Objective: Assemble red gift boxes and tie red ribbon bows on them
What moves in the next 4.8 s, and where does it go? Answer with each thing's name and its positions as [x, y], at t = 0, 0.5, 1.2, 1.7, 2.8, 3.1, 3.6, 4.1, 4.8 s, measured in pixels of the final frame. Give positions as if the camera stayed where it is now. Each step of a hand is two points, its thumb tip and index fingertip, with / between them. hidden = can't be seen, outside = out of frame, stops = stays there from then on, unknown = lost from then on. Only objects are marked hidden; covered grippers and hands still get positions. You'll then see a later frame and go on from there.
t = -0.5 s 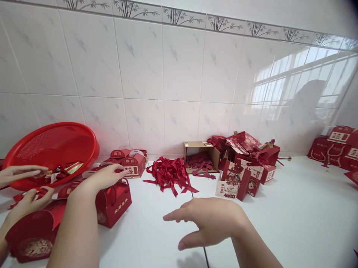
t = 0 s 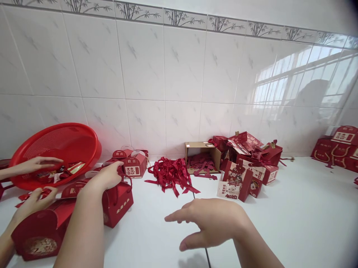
small red gift box with cord handle: [117, 203] [118, 200] [125, 201] [174, 213] [177, 209] stops
red satin ribbon: hidden hidden hidden hidden [191, 189] [192, 168] [213, 203] [222, 222] [214, 216]
left hand: [121, 174]/[126, 167] [130, 173]/[134, 156] [154, 170]/[154, 158] [161, 231]/[186, 194] [182, 207]/[187, 184] [182, 208]/[182, 197] [179, 206]/[183, 192] [177, 200]/[179, 187] [180, 192]/[179, 197]
right hand: [179, 257]/[167, 218] [180, 259]/[166, 220] [180, 256]/[167, 219] outside/[210, 257] [193, 187]/[194, 186] [199, 161]/[198, 161] [251, 139]/[239, 151] [196, 178]/[196, 177] [189, 186]/[188, 184]

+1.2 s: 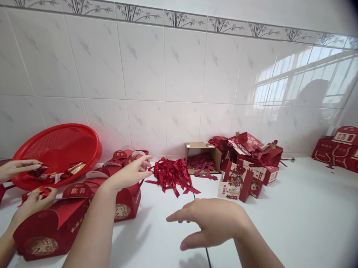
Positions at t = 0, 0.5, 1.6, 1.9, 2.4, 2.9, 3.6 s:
small red gift box with cord handle: [126, 201] [175, 213] [178, 209] stops
red satin ribbon: hidden hidden [192, 189] [193, 169] [214, 204] [223, 223] [215, 217]
left hand: [155, 171]/[155, 158] [162, 231]/[187, 194] [183, 207]/[188, 185] [182, 208]/[183, 198] [180, 206]/[183, 193] [178, 200]/[180, 187] [181, 192]/[179, 197]
right hand: [181, 256]/[168, 220] outside/[211, 257] [193, 188]/[194, 186] [200, 161]/[198, 161] [252, 140]/[240, 152] [196, 179]/[197, 177] [189, 187]/[189, 185]

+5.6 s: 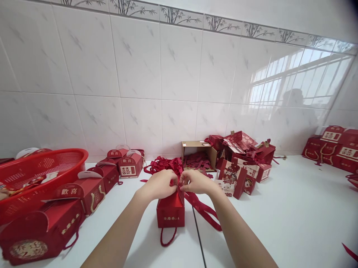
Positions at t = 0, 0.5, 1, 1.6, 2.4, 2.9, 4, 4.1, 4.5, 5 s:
small red gift box with cord handle: [171, 208] [171, 208] [170, 207] [171, 207] [172, 209] [173, 210] [172, 216] [172, 215] [171, 217] [173, 219]
red satin ribbon: [204, 209] [202, 209] [194, 202] [188, 195] [183, 185] [183, 182] [164, 191] [163, 191] [162, 192] [164, 195]
left hand: [174, 186]/[175, 190] [173, 179]/[171, 183] [168, 168]/[164, 173] [161, 163]/[156, 165] [148, 152]/[143, 155] [171, 169]/[164, 176] [159, 190]/[158, 193] [159, 191]/[157, 192] [158, 193]/[156, 191] [161, 195]/[163, 188]
right hand: [183, 190]/[181, 187] [183, 189]/[181, 186] [186, 189]/[182, 184] [185, 187]/[179, 185] [192, 193]/[190, 192] [180, 169]/[170, 166] [171, 188]/[171, 195] [170, 189]/[169, 195] [169, 190]/[168, 196] [167, 192]/[166, 197]

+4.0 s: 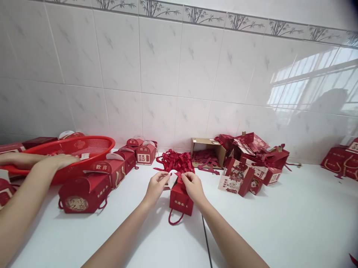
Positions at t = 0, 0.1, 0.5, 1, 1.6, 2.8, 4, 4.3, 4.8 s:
red satin ribbon: [176, 176] [175, 176] [174, 176] [176, 178] [175, 179] [191, 184] [188, 184] stops
left hand: [173, 173]/[171, 176] [172, 174]/[170, 176] [172, 176]/[169, 175] [175, 178]/[175, 173] [174, 178]/[172, 180] [178, 181]/[172, 189] [174, 184]/[167, 189] [174, 184]/[165, 188] [171, 186]/[161, 191]
right hand: [182, 174]/[181, 180] [181, 174]/[180, 180] [180, 175]/[178, 181] [178, 177]/[177, 181] [178, 179]/[178, 183] [203, 187]/[206, 187] [195, 182]/[210, 189] [197, 187]/[209, 192] [206, 193]/[210, 199]

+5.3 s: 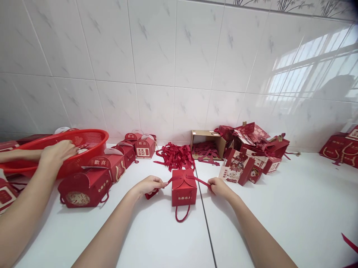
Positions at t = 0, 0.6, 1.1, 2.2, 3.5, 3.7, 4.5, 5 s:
small red gift box with cord handle: [184, 188] [184, 189] [186, 189] [186, 188] [186, 189] [183, 189] [185, 194] [191, 197]
red satin ribbon: [186, 178] [185, 178] [186, 179] [185, 173] [191, 171] [188, 171] [190, 172] [193, 175]
left hand: [169, 183]/[160, 189] [171, 191]/[161, 193] [172, 187]/[163, 189] [167, 179]/[166, 168] [153, 148]/[151, 148] [153, 144]/[143, 145] [174, 127]/[168, 128] [176, 125]/[169, 125]
right hand: [204, 185]/[204, 184] [199, 185]/[200, 183] [202, 185]/[204, 185] [203, 176]/[197, 176] [222, 145]/[220, 147] [223, 144]/[220, 144] [214, 132]/[213, 135] [216, 129]/[213, 131]

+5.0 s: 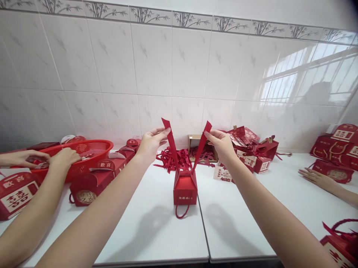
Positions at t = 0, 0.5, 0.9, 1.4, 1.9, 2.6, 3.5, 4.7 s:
small red gift box with cord handle: [185, 188] [179, 201] stops
red satin ribbon: [186, 170] [184, 179] [184, 179] [182, 179] [182, 154] [180, 162] [179, 187] [181, 187]
left hand: [172, 129]/[167, 130] [173, 134]/[169, 134] [171, 133]/[167, 134] [176, 133]/[173, 136] [187, 149]/[176, 144] [176, 148]/[178, 145] [161, 184]/[159, 185] [180, 183]/[181, 194]
right hand: [204, 131]/[203, 134] [204, 138]/[203, 140] [203, 137]/[202, 140] [199, 135]/[196, 139] [185, 148]/[185, 155] [188, 160]/[179, 157] [209, 180]/[205, 178] [190, 187]/[193, 196]

